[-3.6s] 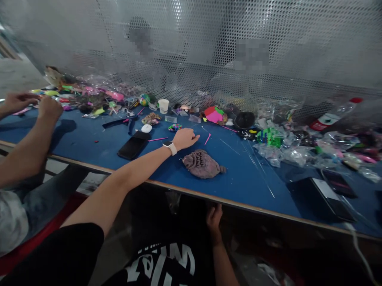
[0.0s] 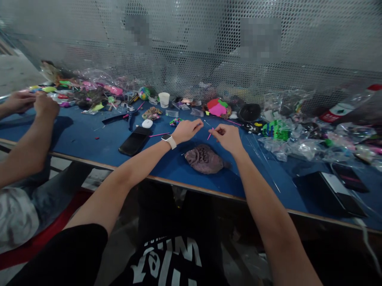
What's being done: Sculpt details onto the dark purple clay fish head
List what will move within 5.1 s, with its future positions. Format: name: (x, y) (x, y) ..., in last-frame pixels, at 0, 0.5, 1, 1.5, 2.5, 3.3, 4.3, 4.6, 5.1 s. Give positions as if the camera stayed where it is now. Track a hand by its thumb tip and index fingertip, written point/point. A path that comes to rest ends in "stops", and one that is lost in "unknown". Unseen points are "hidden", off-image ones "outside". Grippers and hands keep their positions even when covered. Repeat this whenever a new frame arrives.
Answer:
left hand: (201, 125)/(201, 126) (203, 132)/(205, 132) (203, 137)/(202, 136) (202, 138)/(200, 138) (200, 131)/(197, 134) (195, 133)/(201, 132) (203, 129)/(195, 135) (200, 129)/(196, 132) (198, 131)/(198, 131)
right hand: (206, 129)/(213, 136) (210, 131)/(208, 128) (208, 132)/(208, 130) (206, 131)/(207, 133) (207, 133)/(206, 135) stops

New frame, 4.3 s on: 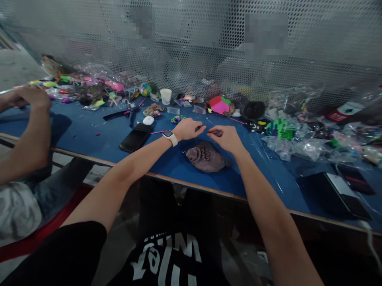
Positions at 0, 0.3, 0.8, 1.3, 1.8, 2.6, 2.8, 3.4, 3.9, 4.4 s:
small pinch of dark clay: (208, 133) (208, 132) (209, 132) (210, 142) (210, 140) (208, 138) (210, 140) (209, 139) (210, 138) (214, 129)
left hand: (205, 127)/(197, 132) (202, 126)/(198, 130) (200, 129)/(200, 129) (195, 127)/(198, 130) (196, 128)/(198, 131) (196, 129)/(198, 130) (197, 130)/(197, 130) (196, 130)/(195, 131) (202, 129)/(200, 128) (211, 131)/(213, 129)
right hand: (207, 135)/(207, 134) (207, 134)/(207, 134) (207, 133)/(208, 135) (208, 144)/(209, 143) (208, 142)/(209, 141) (206, 138)/(208, 138) (206, 141)/(210, 139) (206, 141)/(210, 140) (210, 138)/(208, 140) (208, 131)/(216, 130)

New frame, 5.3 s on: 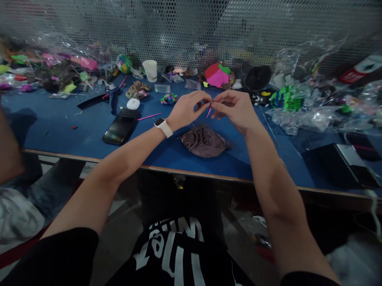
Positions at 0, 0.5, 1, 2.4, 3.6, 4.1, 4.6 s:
lump of gray-brown clay: (199, 106) (198, 106) (199, 106) (196, 108) (196, 110) (190, 108) (190, 111)
small pinch of dark clay: (212, 102) (211, 104) (211, 102) (208, 124) (206, 126) (208, 127) (206, 115)
left hand: (208, 104)/(210, 104) (209, 104)/(211, 104) (207, 105)/(210, 105) (206, 105)/(206, 107) (204, 108)/(206, 110) (192, 109)/(198, 107) (193, 117)/(195, 111)
right hand: (206, 106)/(213, 104) (205, 106)/(213, 105) (207, 103)/(212, 108) (205, 128)/(207, 126) (208, 129)/(207, 129) (209, 129)/(208, 129) (206, 116)/(203, 112)

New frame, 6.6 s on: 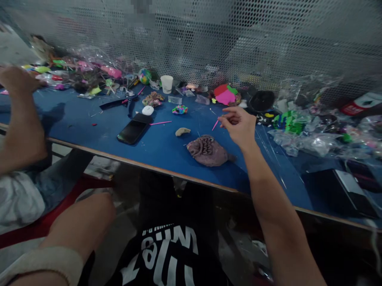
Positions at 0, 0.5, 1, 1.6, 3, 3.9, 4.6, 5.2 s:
lump of gray-brown clay: (183, 131) (183, 131) hidden hidden (187, 123) hidden hidden hidden
small pinch of dark clay: (220, 118) (217, 119) (218, 117) (211, 119) (215, 118) (207, 123) stops
right hand: (216, 118)/(220, 116) (215, 120)/(216, 119) (215, 117)/(217, 113) (211, 116)/(211, 116) (213, 117)/(213, 117) (203, 124)/(207, 113) (203, 127)/(209, 113) (204, 125)/(208, 118)

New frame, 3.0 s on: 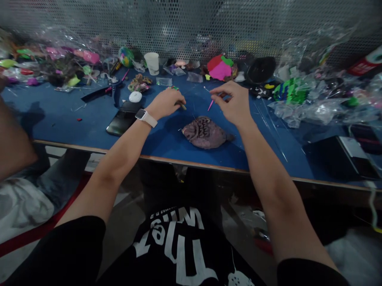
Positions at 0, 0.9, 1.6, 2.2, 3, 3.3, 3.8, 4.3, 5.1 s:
small pinch of dark clay: (211, 95) (203, 101) (201, 103) (201, 103) (202, 102) (203, 102) (202, 102) (203, 105) (203, 105)
left hand: (182, 104)/(187, 105) (204, 105)/(205, 92) (201, 104)/(204, 102) (200, 103)/(201, 103) (201, 104)/(202, 105) stops
right hand: (208, 94)/(209, 94) (198, 103)/(202, 90) (198, 107)/(204, 90) (199, 103)/(202, 96) (199, 102)/(203, 100) (199, 103)/(204, 101) (199, 105)/(204, 101) (198, 108)/(205, 100) (197, 108)/(201, 108)

